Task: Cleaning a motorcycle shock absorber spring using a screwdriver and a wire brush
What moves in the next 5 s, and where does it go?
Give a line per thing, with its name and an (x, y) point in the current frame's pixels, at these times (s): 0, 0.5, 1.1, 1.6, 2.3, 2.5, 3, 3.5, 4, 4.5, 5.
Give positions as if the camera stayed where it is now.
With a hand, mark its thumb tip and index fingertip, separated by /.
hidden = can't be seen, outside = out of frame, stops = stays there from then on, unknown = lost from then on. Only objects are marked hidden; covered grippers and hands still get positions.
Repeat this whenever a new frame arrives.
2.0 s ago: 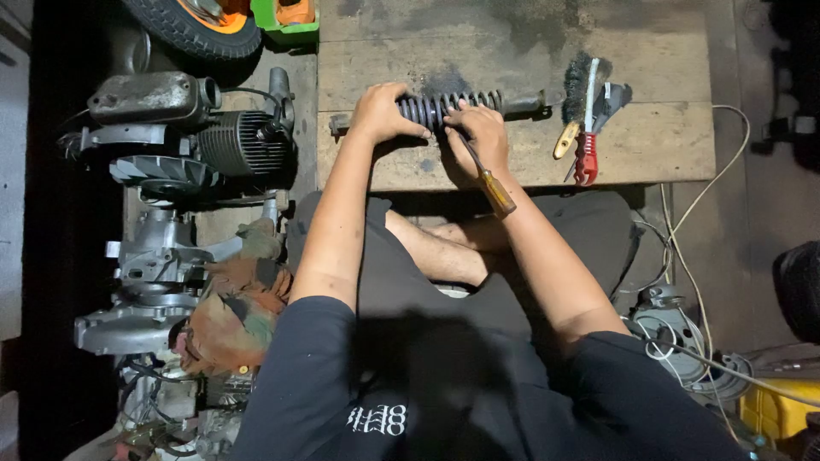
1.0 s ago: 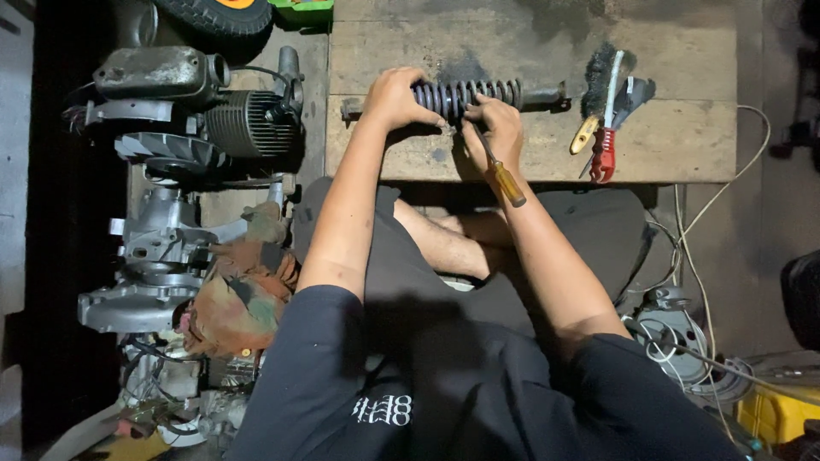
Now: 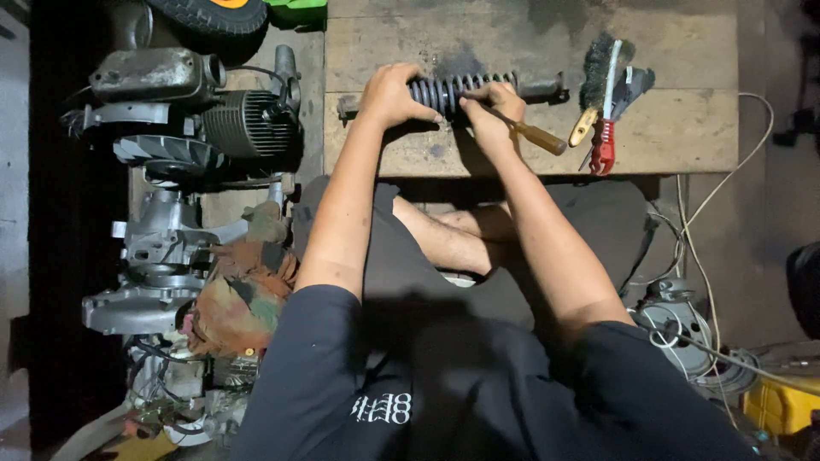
shock absorber with coil spring: (454, 97) (453, 99) (457, 103) (460, 108) (458, 109) (463, 111) (463, 119) stops
screwdriver with amber handle: (516, 125) (526, 135) (526, 132) (521, 135) (516, 142) (501, 145) (493, 135) (491, 123) (484, 100) (475, 98) (532, 136)
left hand: (441, 119)/(426, 81) (442, 121)/(426, 81) (443, 127)/(423, 81) (443, 129)/(424, 95) (446, 124)/(428, 93) (445, 132)/(430, 95) (442, 145)/(429, 104) (444, 146)/(428, 108) stops
right hand: (464, 100)/(466, 95) (470, 106)/(474, 104) (470, 102)/(477, 111) (467, 105)/(467, 108) (468, 108)/(471, 109) (462, 109)/(467, 109) (454, 111)/(467, 116) (464, 109)/(468, 117) (450, 106)/(460, 108) (453, 105)/(468, 112) (481, 109)/(483, 107)

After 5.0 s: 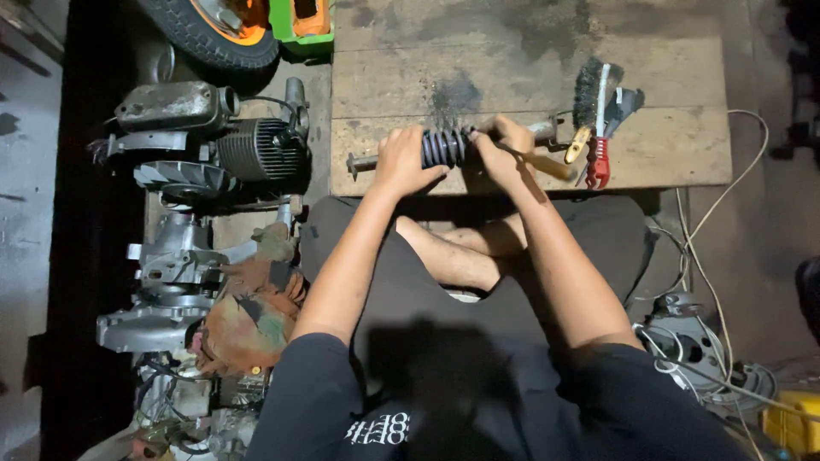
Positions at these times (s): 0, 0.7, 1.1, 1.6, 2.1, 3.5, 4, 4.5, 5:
shock absorber with coil spring: (459, 146) (459, 129) (461, 129) (459, 135) (461, 137) (464, 139) (459, 137) (461, 140) (464, 147)
screwdriver with amber handle: (525, 156) (533, 163) (511, 159) (490, 128) (500, 101) (490, 106) (483, 106) (494, 100) (501, 94)
left hand: (443, 171)/(424, 137) (439, 149)/(431, 113) (447, 150)/(436, 111) (444, 157)/(437, 117) (452, 157)/(438, 120) (442, 160)/(432, 121) (444, 163)/(431, 128) (441, 166)/(436, 133) (438, 168)/(438, 138)
right hand: (476, 132)/(478, 130) (485, 128)/(491, 128) (464, 134)/(465, 129) (458, 118)/(460, 124) (459, 119)/(475, 123) (461, 120)/(462, 124) (458, 121)/(457, 121) (461, 117)/(461, 115) (462, 119)/(466, 110)

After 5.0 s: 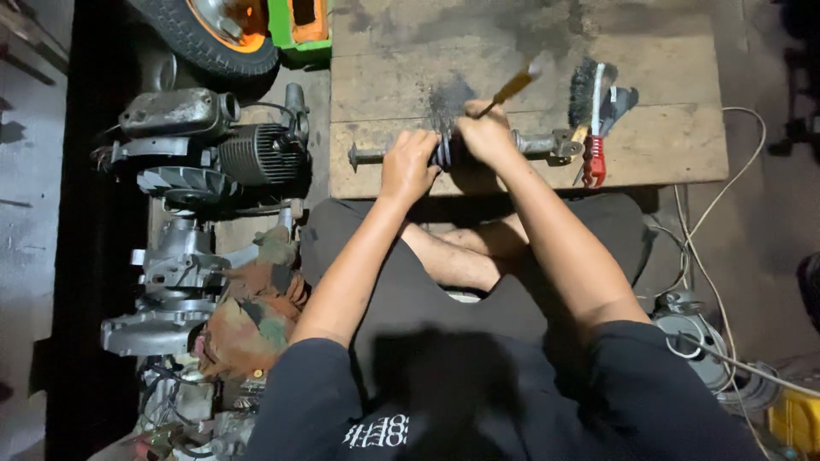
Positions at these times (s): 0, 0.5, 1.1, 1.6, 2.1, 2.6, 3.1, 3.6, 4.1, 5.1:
screwdriver with amber handle: (497, 99) (492, 120) (483, 116) (491, 106) (463, 115) (475, 130) (470, 132) (465, 136) (462, 134) (457, 125)
left hand: (436, 172)/(435, 143) (437, 174)/(436, 146) (440, 175)/(438, 147) (440, 175)/(437, 146) (439, 174)/(437, 149) (439, 175)/(433, 152) (427, 159)/(437, 141) (432, 153)/(438, 138) (430, 140)/(437, 132) (430, 131)/(434, 126)
right hand: (459, 123)/(462, 114) (458, 126)/(458, 132) (458, 128)/(464, 133) (463, 126)/(467, 130) (450, 131)/(456, 133) (457, 142)/(467, 142) (458, 140)/(461, 139) (457, 142)/(465, 144) (460, 143)/(463, 143) (449, 135)/(456, 137)

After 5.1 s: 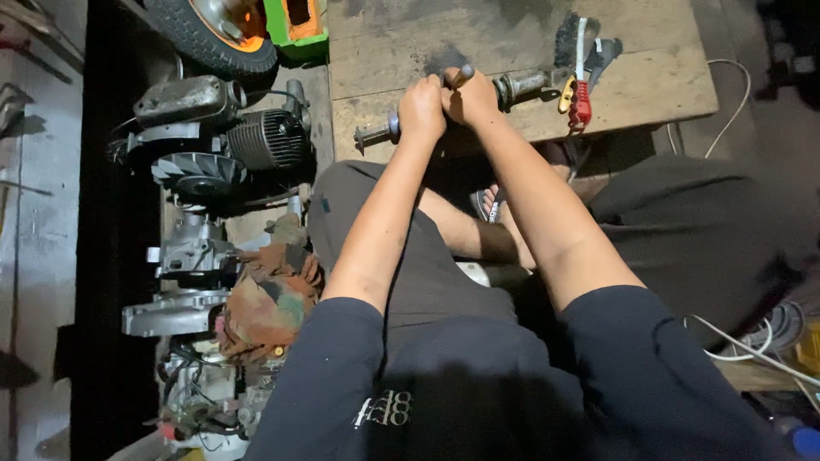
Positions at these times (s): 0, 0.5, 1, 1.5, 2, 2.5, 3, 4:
screwdriver with amber handle: (457, 81) (452, 82) (451, 92) (451, 107) (495, 72) (514, 76) (494, 100) (482, 149)
left hand: (431, 98)/(434, 91) (428, 101)/(432, 90) (426, 109)/(425, 92) (437, 134)/(425, 98) (447, 136)/(443, 94) (453, 123)/(434, 79) (448, 131)/(439, 89) (445, 129)/(438, 88)
right hand: (451, 92)/(457, 93) (444, 93)/(450, 94) (438, 93)/(444, 95) (435, 103)/(444, 100) (457, 89)/(459, 89) (470, 81)/(473, 79) (459, 91)/(466, 92) (452, 123)/(455, 120)

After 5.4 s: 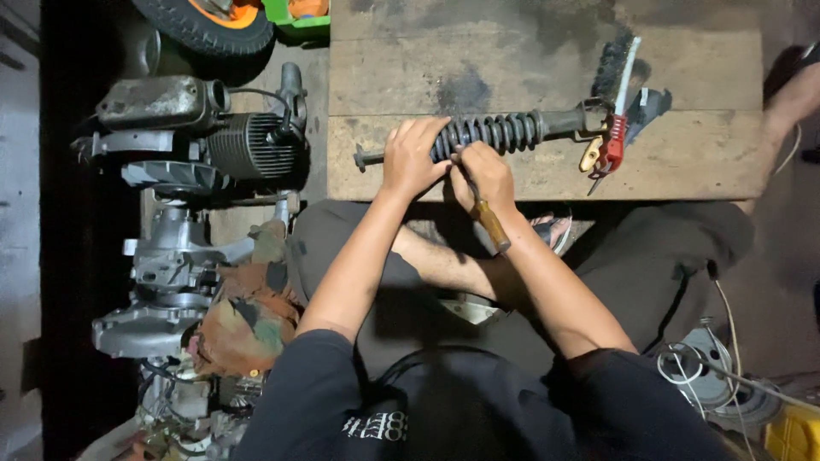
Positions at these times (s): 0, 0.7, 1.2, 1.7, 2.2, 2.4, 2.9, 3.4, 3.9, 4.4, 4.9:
screwdriver with amber handle: (479, 202) (469, 215) (469, 211) (467, 206) (461, 196) (463, 191) (459, 111) (467, 48) (462, 57) (462, 73) (462, 70)
left hand: (448, 165)/(447, 120) (451, 165)/(450, 121) (453, 162)/(451, 124) (442, 165)/(449, 128) (437, 161)/(450, 129) (437, 162)/(448, 130) (450, 160)/(444, 129) (455, 167)/(441, 123) (448, 171)/(441, 127) (447, 169)/(438, 129) (447, 171)/(430, 131)
right hand: (457, 159)/(457, 166) (452, 169)/(458, 176) (449, 163)/(455, 167) (445, 172)/(452, 162) (442, 167)/(449, 154) (443, 165)/(446, 151) (448, 132)/(457, 130) (447, 108)/(459, 101) (444, 111)/(455, 104) (444, 117)/(454, 109) (442, 118)/(453, 114)

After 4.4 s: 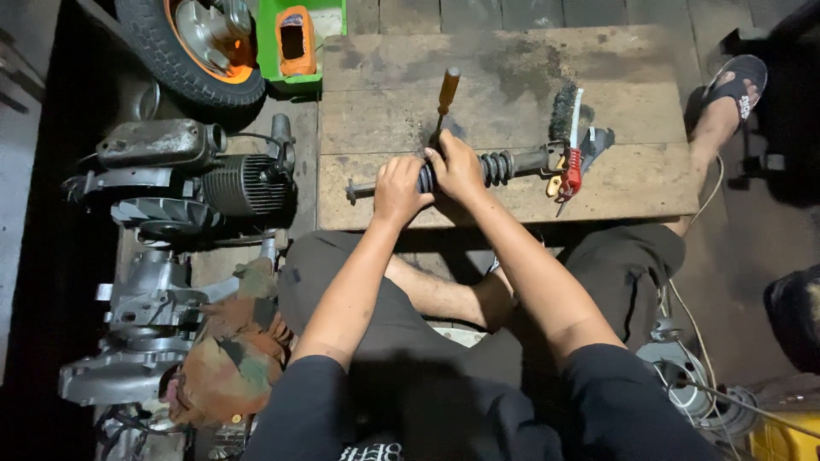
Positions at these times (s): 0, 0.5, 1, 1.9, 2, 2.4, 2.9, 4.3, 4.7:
screwdriver with amber handle: (442, 114) (442, 111) (458, 193) (454, 214) (459, 217) (458, 232) (447, 226) (452, 230) (448, 243)
right hand: (428, 150)/(437, 144) (426, 151)/(436, 148) (434, 172)/(440, 166) (429, 178)/(433, 177) (431, 181)/(434, 182) (435, 192)/(436, 195) (428, 186)/(430, 189) (431, 191)/(434, 194) (432, 197)/(433, 201)

